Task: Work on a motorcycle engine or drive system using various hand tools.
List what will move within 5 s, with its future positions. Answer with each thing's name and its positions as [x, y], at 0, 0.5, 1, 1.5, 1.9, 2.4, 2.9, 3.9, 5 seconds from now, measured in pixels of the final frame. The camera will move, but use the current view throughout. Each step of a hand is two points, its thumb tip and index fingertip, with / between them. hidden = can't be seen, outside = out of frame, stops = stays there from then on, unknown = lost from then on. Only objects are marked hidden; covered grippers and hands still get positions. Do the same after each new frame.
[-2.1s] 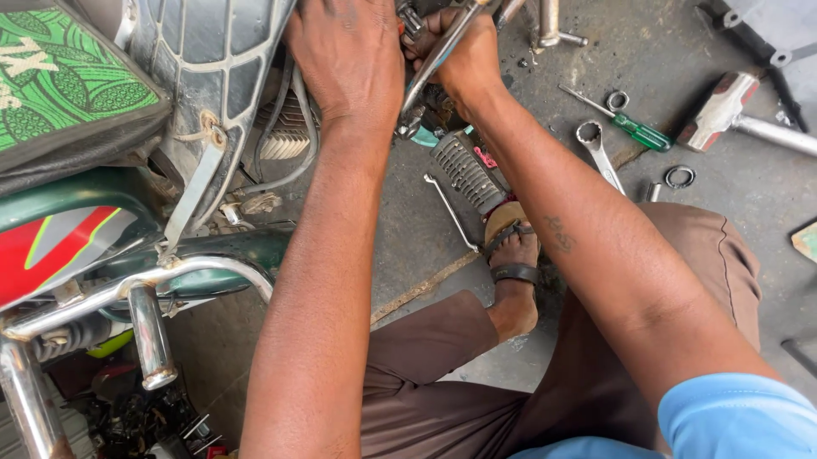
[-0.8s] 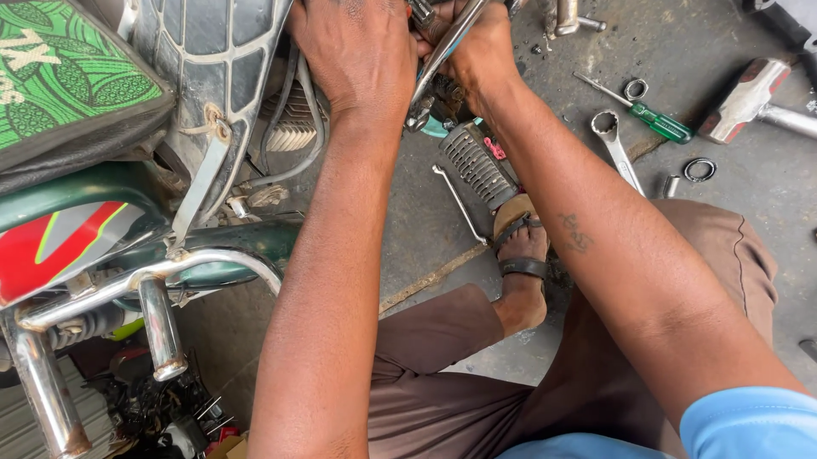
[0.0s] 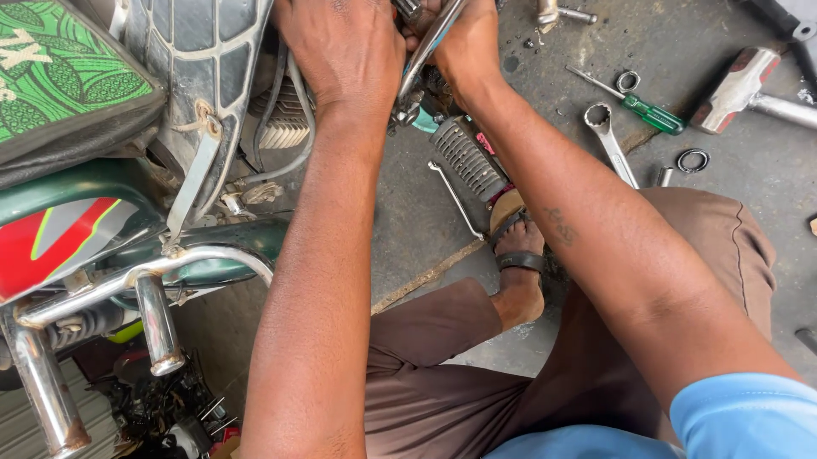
left hand: [380, 14]/[369, 2] [390, 18]/outside [377, 13]/outside [399, 3]/outside [394, 10]/outside outside [399, 15]/outside [401, 34]/outside [446, 10]/[450, 3]
right hand: [411, 9]/[417, 17] [420, 16]/[412, 18] [421, 9]/[417, 11] [426, 4]/[427, 21] [440, 15]/[432, 17] outside/[434, 16] [434, 15]/[429, 25] unknown

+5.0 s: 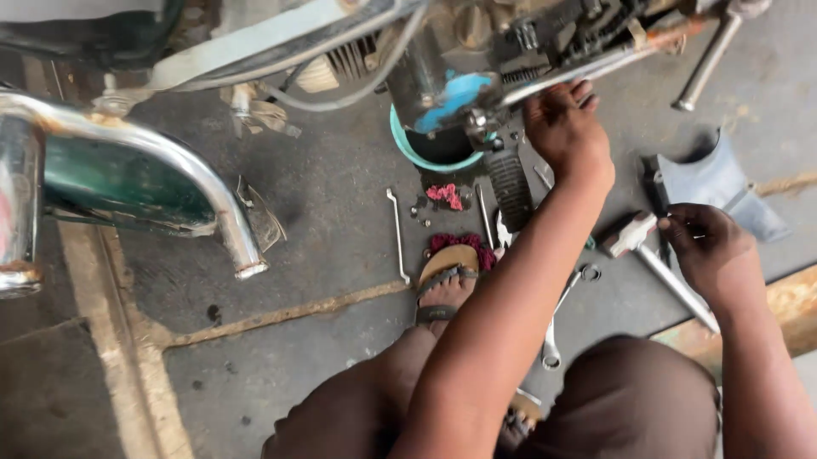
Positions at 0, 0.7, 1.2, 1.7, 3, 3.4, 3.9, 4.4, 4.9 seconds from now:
green-handled screwdriver: [588, 241] [588, 241] [588, 241] [580, 254] [575, 157] [578, 160] [571, 155] [558, 149] [560, 149]
metal-handled sledge hammer: [645, 251] [645, 251] [645, 251] [645, 251] [645, 251] [645, 251] [652, 265] [749, 250] [661, 260]
left hand: [560, 86]/[561, 85] [539, 75]/[557, 73] unknown
right hand: [663, 228]/[672, 226] [611, 170]/[614, 175] [646, 253]/[668, 259] [595, 273]/[590, 262] [587, 185]/[593, 152] [658, 259]/[674, 232] [645, 281]/[659, 264] [676, 239]/[686, 234] [612, 242]/[604, 250]

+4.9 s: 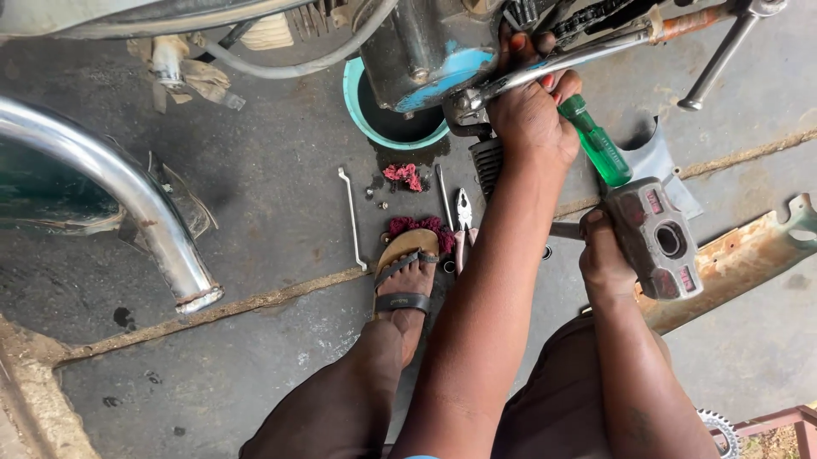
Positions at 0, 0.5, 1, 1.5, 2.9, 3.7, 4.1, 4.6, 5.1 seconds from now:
green-handled screwdriver: [578, 116] [581, 120] [580, 109] [586, 121] [580, 128] [579, 118] [579, 123] [579, 133] [583, 123]
metal-handled sledge hammer: [641, 237] [636, 243] [640, 236] [658, 226] [620, 226] [627, 225] [636, 233] [610, 218] [626, 231]
left hand: [521, 39]/[519, 33] [525, 40]/[520, 37] [526, 33]/[525, 34] [534, 40]/[536, 20] [533, 23]/[528, 18] [537, 12]/[529, 25] [536, 22]/[527, 35] [528, 35]/[519, 46] [545, 29]/[533, 46]
right hand: [598, 218]/[589, 225] [597, 222]/[587, 227] [602, 220]/[596, 222] [613, 210]/[614, 208] [584, 215]/[581, 221] [588, 206]/[586, 209] [592, 213]/[585, 220] [573, 211]/[566, 215] [578, 210]/[569, 225]

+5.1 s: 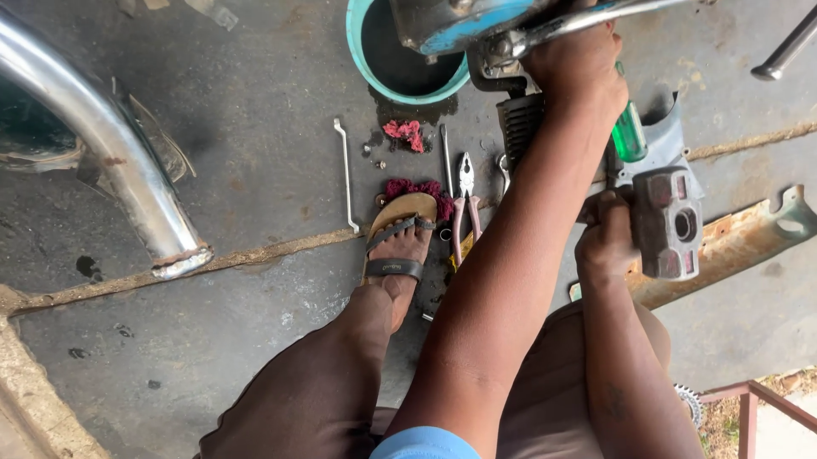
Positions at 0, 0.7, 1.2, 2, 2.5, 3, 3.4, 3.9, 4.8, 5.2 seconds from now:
green-handled screwdriver: [623, 102] [630, 75] [632, 78] [628, 74] [621, 84] [619, 80] [620, 86] [625, 80] [627, 87] [636, 87]
metal-handled sledge hammer: [656, 222] [650, 214] [652, 218] [654, 225] [662, 219] [664, 226] [655, 223] [666, 221] [663, 217] [633, 203]
left hand: outside/[577, 11] outside/[599, 3] outside/[591, 5] outside/[589, 10] outside outside/[577, 11] outside/[583, 15] outside/[567, 14] outside/[589, 14] outside/[591, 18]
right hand: [604, 197]/[593, 213] [604, 196]/[602, 203] [608, 198]/[609, 198] [623, 197]/[608, 202] [617, 196]/[612, 206] [624, 194]/[613, 205] [613, 193]/[604, 209] [619, 195]/[609, 205] [618, 198]/[616, 203] [595, 198]/[611, 176]

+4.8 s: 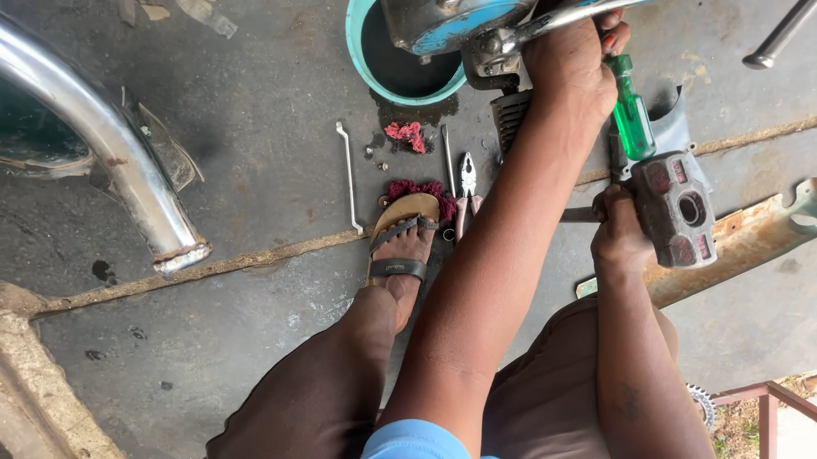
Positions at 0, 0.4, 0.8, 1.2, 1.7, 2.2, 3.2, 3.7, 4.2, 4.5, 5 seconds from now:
green-handled screwdriver: [623, 77] [628, 74] [636, 115] [638, 143] [599, 214] [576, 214] stops
metal-handled sledge hammer: [661, 210] [629, 195] [571, 240] [588, 237] stops
left hand: outside/[585, 0] outside/[587, 4] [646, 8]/[649, 3] [689, 31]/[687, 30] outside outside outside outside outside outside outside
right hand: [616, 190]/[614, 196] [593, 191]/[610, 168] [557, 211]/[562, 211] [681, 158]/[658, 145] [627, 177]/[639, 179] outside outside outside outside outside [602, 10]/[605, 14]

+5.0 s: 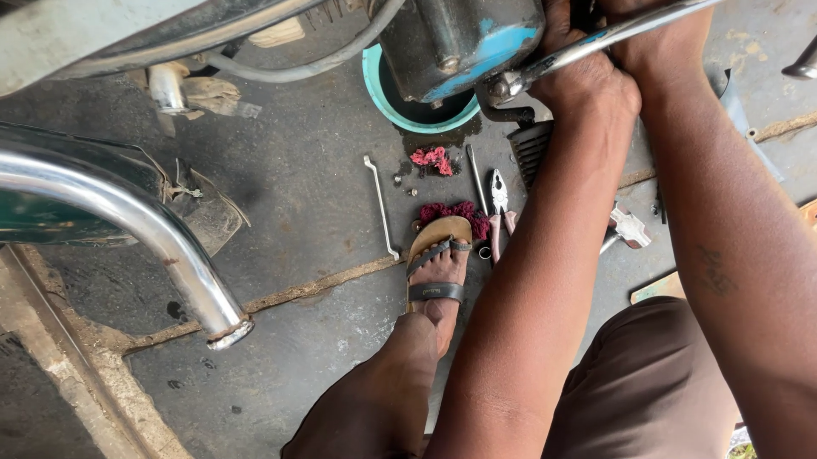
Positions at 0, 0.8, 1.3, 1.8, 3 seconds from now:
left hand: outside [559, 3]/outside [558, 12]/[544, 13] [588, 19]/[598, 33] outside
right hand: [620, 6]/[623, 9] outside/[615, 9] [613, 2]/[615, 6] [623, 12]/[618, 19] [721, 23]/[712, 34]

